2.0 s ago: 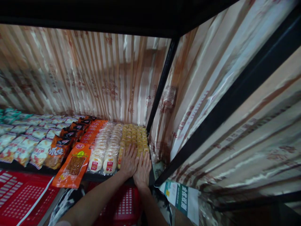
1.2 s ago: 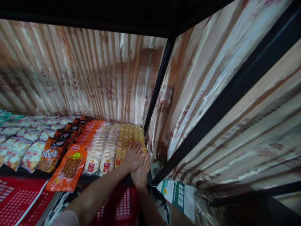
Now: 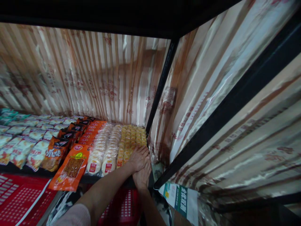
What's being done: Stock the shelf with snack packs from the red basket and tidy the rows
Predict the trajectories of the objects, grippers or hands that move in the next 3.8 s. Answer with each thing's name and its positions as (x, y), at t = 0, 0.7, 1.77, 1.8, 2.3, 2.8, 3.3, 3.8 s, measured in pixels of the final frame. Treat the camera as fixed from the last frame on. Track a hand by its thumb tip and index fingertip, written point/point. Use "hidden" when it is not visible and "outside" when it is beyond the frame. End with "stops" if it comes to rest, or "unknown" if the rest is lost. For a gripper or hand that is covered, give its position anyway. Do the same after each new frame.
left hand: (149, 157)/(151, 151) (145, 157)/(145, 149) (129, 157)/(126, 147) (129, 157)/(126, 147) (126, 162)/(126, 151) (113, 176)/(115, 163) (111, 175)/(113, 163) (112, 175)/(116, 166)
right hand: (137, 166)/(147, 157) (137, 165)/(146, 156) (131, 163)/(147, 155) (131, 163)/(147, 155) (130, 163)/(147, 155) (130, 164)/(146, 155) (127, 161)/(133, 150) (101, 152)/(110, 144)

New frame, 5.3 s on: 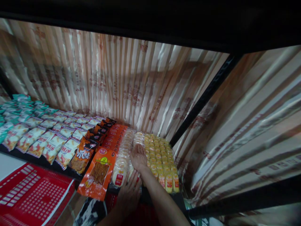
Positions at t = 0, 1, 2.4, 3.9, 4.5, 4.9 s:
left hand: (140, 190)/(142, 179) (140, 188)/(143, 176) (140, 190)/(143, 177) (113, 179)/(115, 167) (114, 177)/(116, 167) (111, 169)/(113, 159)
right hand: (131, 152)/(137, 146) (131, 144)/(136, 139) (139, 171)/(138, 161) (120, 195)/(115, 182) (120, 195)/(116, 182) (120, 191)/(116, 179)

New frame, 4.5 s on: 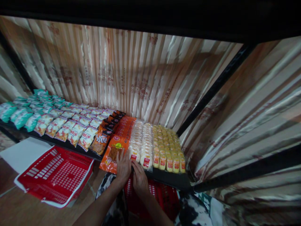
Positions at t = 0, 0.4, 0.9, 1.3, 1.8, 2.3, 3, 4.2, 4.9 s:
left hand: (129, 159)/(129, 151) (126, 152)/(127, 145) (127, 148)/(126, 140) (126, 148)/(126, 140) (126, 148)/(126, 140) (126, 148)/(126, 140) (126, 148)/(126, 140) (124, 146)/(126, 140) (121, 149)/(126, 141)
right hand: (135, 172)/(131, 162) (135, 170)/(131, 160) (135, 170)/(131, 161) (135, 170)/(130, 161) (134, 168)/(130, 158) (137, 172)/(134, 161) (136, 172)/(135, 162) (120, 160)/(124, 151) (117, 143)/(122, 139)

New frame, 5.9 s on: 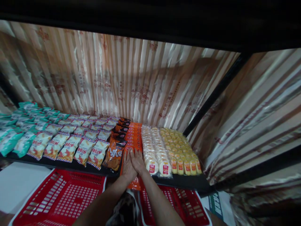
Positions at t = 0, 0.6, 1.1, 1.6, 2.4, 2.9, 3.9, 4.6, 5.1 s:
left hand: (138, 163)/(138, 152) (139, 168)/(138, 156) (139, 170)/(137, 159) (133, 167)/(135, 157) (107, 183)/(110, 169) unknown
right hand: (131, 152)/(134, 149) (132, 155)/(129, 155) (132, 159)/(131, 155) (132, 167)/(131, 161) (101, 179)/(109, 168) (99, 200)/(106, 187) (71, 167)/(81, 160) (78, 151)/(85, 148) (79, 149)/(84, 145)

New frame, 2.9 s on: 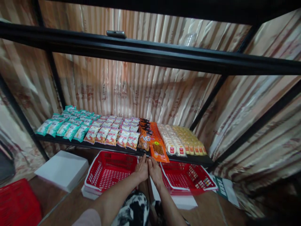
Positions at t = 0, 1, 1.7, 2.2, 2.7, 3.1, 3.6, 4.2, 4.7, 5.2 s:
right hand: (150, 159)/(148, 157) (126, 144)/(127, 143) (124, 137)/(125, 136) (123, 136)/(124, 135) (127, 139)/(128, 137) (132, 141)/(136, 138) (132, 139)/(137, 134) (132, 140)/(135, 135) (130, 143)/(133, 137) (145, 142)/(151, 138)

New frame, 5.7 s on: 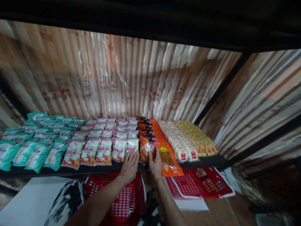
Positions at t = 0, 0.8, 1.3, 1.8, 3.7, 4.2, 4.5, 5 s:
left hand: (136, 165)/(140, 155) (142, 163)/(148, 155) (143, 163)/(148, 155) (143, 163)/(148, 155) (144, 158)/(147, 154) (145, 158)/(147, 155) (144, 159)/(147, 154) (143, 162)/(148, 155)
right hand: (150, 152)/(156, 147) (153, 146)/(157, 142) (153, 142)/(155, 139) (156, 133)/(151, 131) unknown

